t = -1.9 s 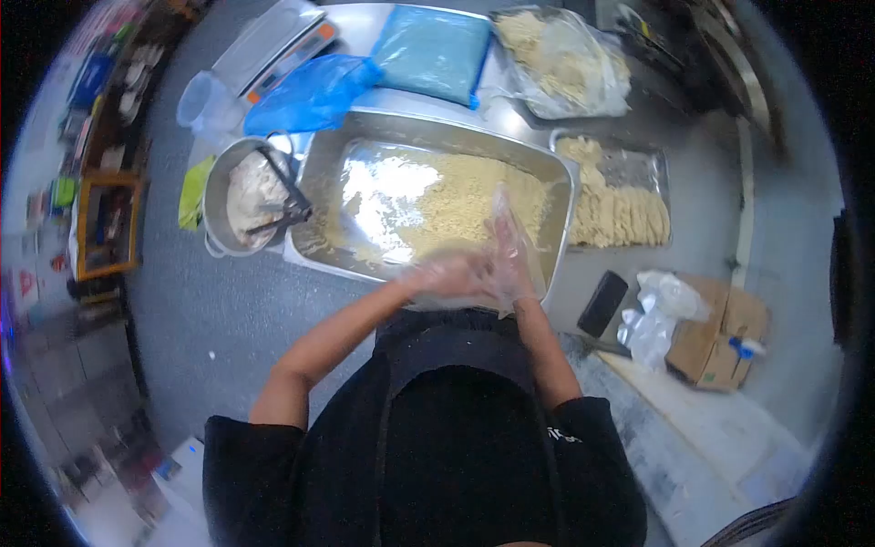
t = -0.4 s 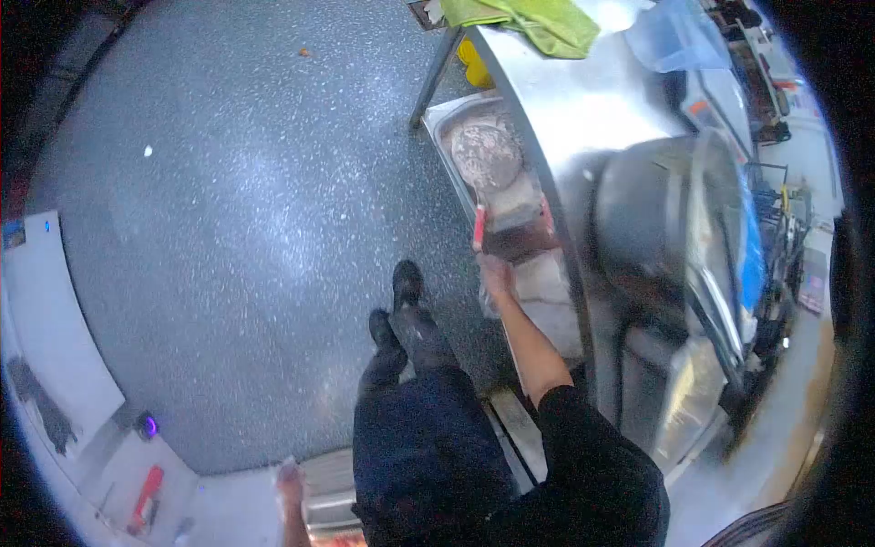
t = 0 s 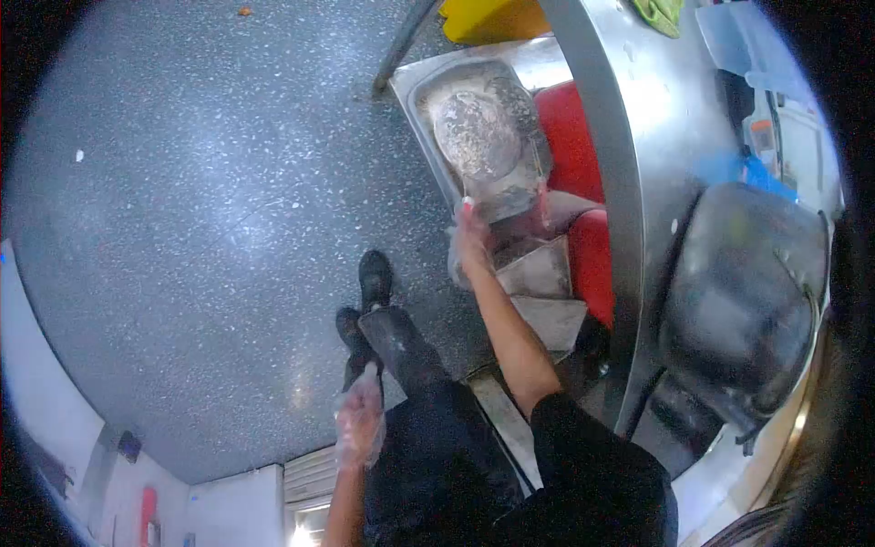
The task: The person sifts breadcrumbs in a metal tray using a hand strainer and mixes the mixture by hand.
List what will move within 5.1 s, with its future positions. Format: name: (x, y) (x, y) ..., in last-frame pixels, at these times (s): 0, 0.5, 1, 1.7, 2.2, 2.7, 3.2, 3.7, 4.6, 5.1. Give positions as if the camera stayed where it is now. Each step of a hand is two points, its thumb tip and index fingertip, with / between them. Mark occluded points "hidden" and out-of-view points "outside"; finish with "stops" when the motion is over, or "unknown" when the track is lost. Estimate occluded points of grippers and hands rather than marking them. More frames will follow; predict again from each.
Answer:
round wire strainer with red patterned handle: (517, 120) (520, 126) (516, 187) (471, 442) (613, 517) (675, 350) (665, 332) (665, 332) (665, 332) (669, 360)
left hand: (370, 397)/(369, 385) (336, 482)/(333, 475) (350, 520)/(346, 514) (299, 505)/(296, 497) (495, 528)/(510, 513) (686, 494)/(684, 483) (669, 448)/(657, 435) (702, 403)/(689, 390) (685, 355)/(688, 340) (700, 377)/(703, 361)
right hand: (467, 205)/(458, 217) (540, 202)/(539, 204) (557, 225)/(559, 224) outside/(557, 517) outside (689, 442)/(685, 436) (683, 445)/(688, 432) (713, 423)/(707, 400) (721, 396)/(718, 384) (707, 429)/(699, 426)

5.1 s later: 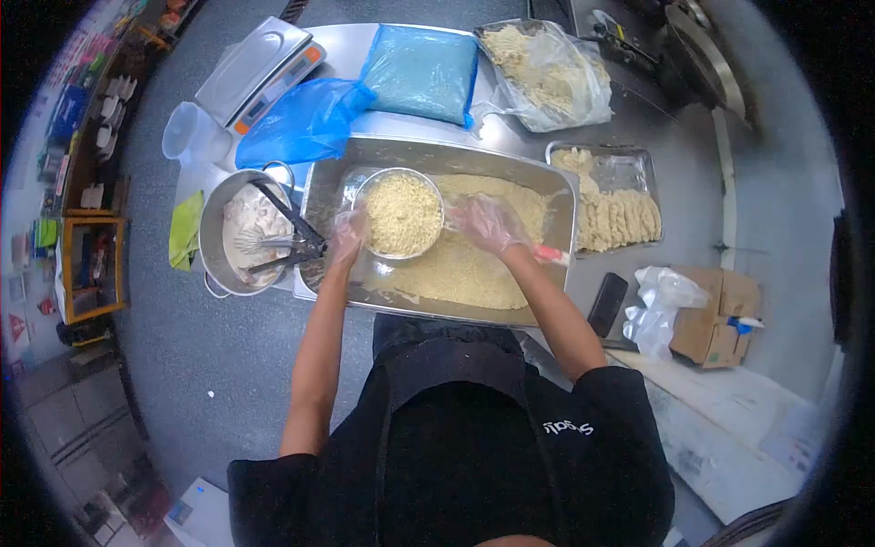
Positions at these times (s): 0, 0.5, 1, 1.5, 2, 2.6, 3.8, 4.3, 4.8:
round wire strainer with red patterned handle: (405, 213) (460, 228) (463, 236) (469, 235) (478, 223) (462, 249) (488, 225) (483, 232) (470, 261)
left hand: (369, 219)/(366, 208) (404, 204)/(436, 208) (409, 208)/(446, 216) (419, 208)/(451, 218) (421, 207)/(452, 215) (421, 210)/(451, 217) stops
right hand: (456, 212)/(464, 215) (496, 247)/(497, 250) (504, 247)/(506, 253) (514, 247)/(515, 256) (511, 247)/(513, 253) (508, 253)/(511, 258) (515, 249)/(516, 255) (521, 244)/(523, 252) (516, 256)/(517, 264)

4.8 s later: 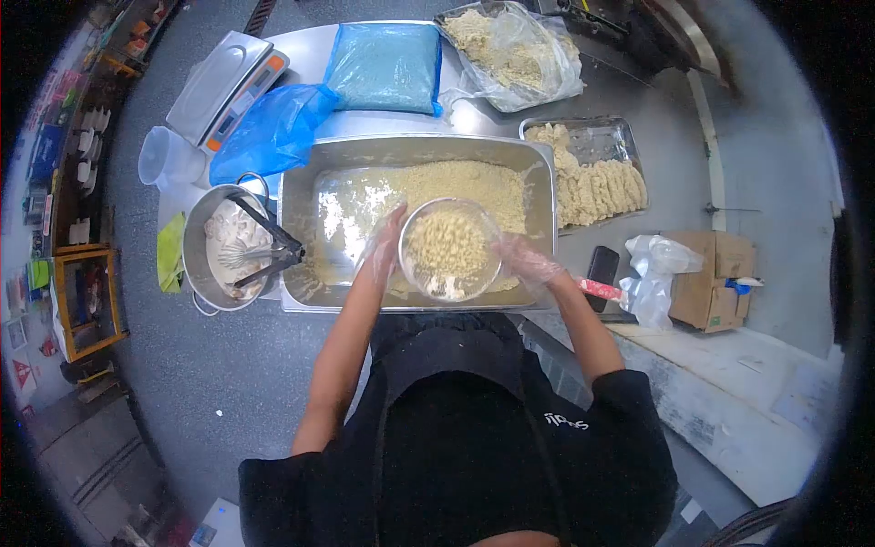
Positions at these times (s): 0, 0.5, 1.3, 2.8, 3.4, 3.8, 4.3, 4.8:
round wire strainer with red patterned handle: (451, 249) (453, 259) (451, 247) (406, 199) stops
left hand: (401, 205)/(428, 213) (405, 206)/(428, 217) (411, 208)/(428, 214) (375, 251)/(378, 247) (446, 253)/(443, 261) (383, 214)/(389, 216) (424, 266)/(423, 264) (391, 223)/(395, 219)
right hand: (497, 239)/(501, 247) (498, 246)/(500, 251) (495, 238)/(502, 244) (456, 202)/(466, 187) (439, 263)/(447, 252) (423, 213)/(430, 215) (439, 268)/(454, 233) (422, 214)/(430, 195)

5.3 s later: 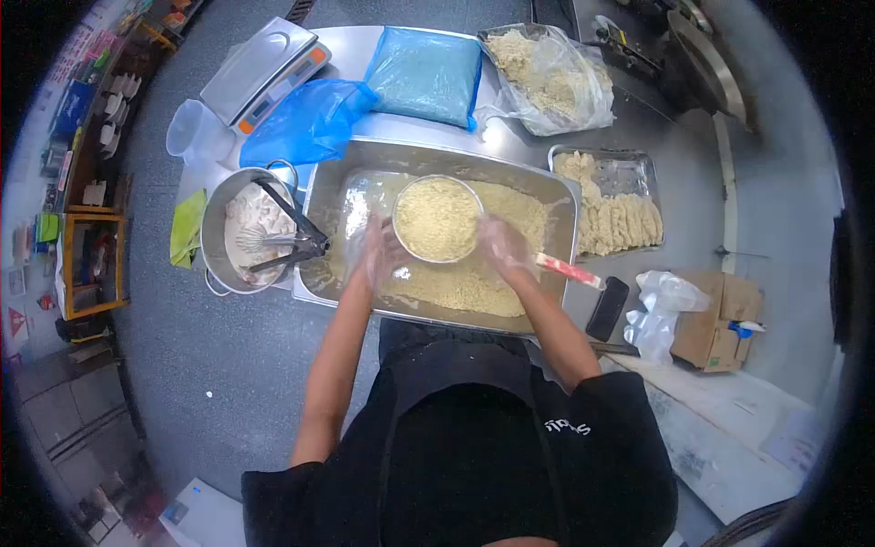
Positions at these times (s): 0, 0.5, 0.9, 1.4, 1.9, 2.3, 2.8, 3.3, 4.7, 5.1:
round wire strainer with red patterned handle: (439, 219) (467, 238) (472, 237) (472, 244) (469, 259) (477, 252) (479, 247) (485, 239) (472, 260) (484, 242)
left hand: (379, 210)/(402, 219) (407, 213)/(436, 219) (413, 212)/(439, 220) (415, 214)/(439, 222) (408, 201)/(438, 199) (420, 197)/(442, 185) (415, 196)/(442, 187) (418, 203)/(441, 193) (414, 202)/(451, 201) (415, 203)/(446, 199)
right hand: (480, 228)/(484, 232) (509, 240)/(514, 246) (516, 242)/(521, 249) (520, 240)/(524, 245) (511, 259)/(518, 260) (523, 245)/(528, 249) (520, 251)/(524, 254) (525, 247)/(529, 250) (514, 257)/(521, 262) (523, 250)/(528, 256)

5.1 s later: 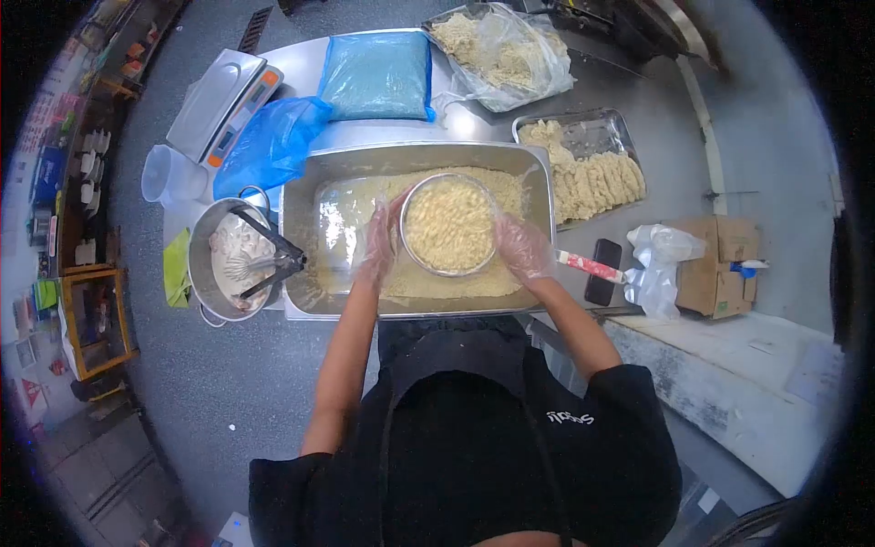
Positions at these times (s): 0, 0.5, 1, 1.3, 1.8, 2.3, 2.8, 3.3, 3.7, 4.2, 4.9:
round wire strainer with red patterned handle: (450, 226) (460, 210) (461, 217) (453, 232) (454, 233) (453, 227) (463, 238) (477, 222) (484, 213) (464, 213) (463, 214)
right hand: (498, 227)/(505, 232) (504, 218)/(510, 223) (507, 221)/(515, 228) (506, 224)/(513, 230) (507, 224)/(515, 232) (506, 221)/(514, 225) (517, 230)/(524, 237) (522, 228)/(526, 234) (530, 218)/(534, 228) (515, 215)/(521, 225) (513, 213)/(520, 219)

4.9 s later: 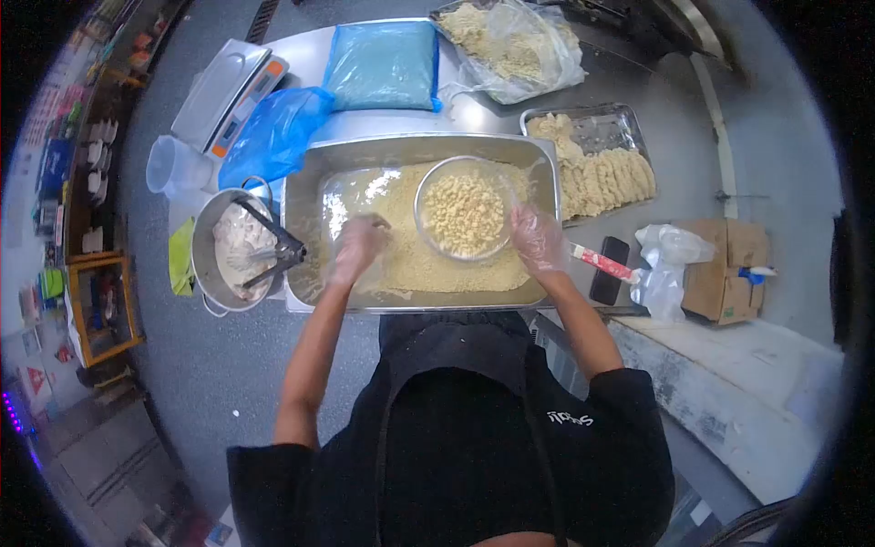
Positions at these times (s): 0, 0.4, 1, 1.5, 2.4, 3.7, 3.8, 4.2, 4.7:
round wire strainer with red patterned handle: (466, 208) (448, 222) (422, 231) (346, 375) (289, 253) (432, 203) stops
left hand: (388, 235)/(387, 226) (415, 218)/(406, 200) (329, 292)/(336, 289) (348, 432)/(346, 428) (423, 458)/(430, 457) (388, 266)/(381, 256) (395, 263)/(384, 251) (427, 266)/(423, 262) (436, 245)/(434, 244)
right hand: (517, 208)/(525, 215) (498, 213)/(506, 220) (468, 230)/(479, 228) (353, 372)/(362, 365) (306, 251)/(307, 244) (466, 188)/(477, 186) (468, 196)/(476, 191) (474, 241)/(492, 229) (452, 239)/(447, 244)

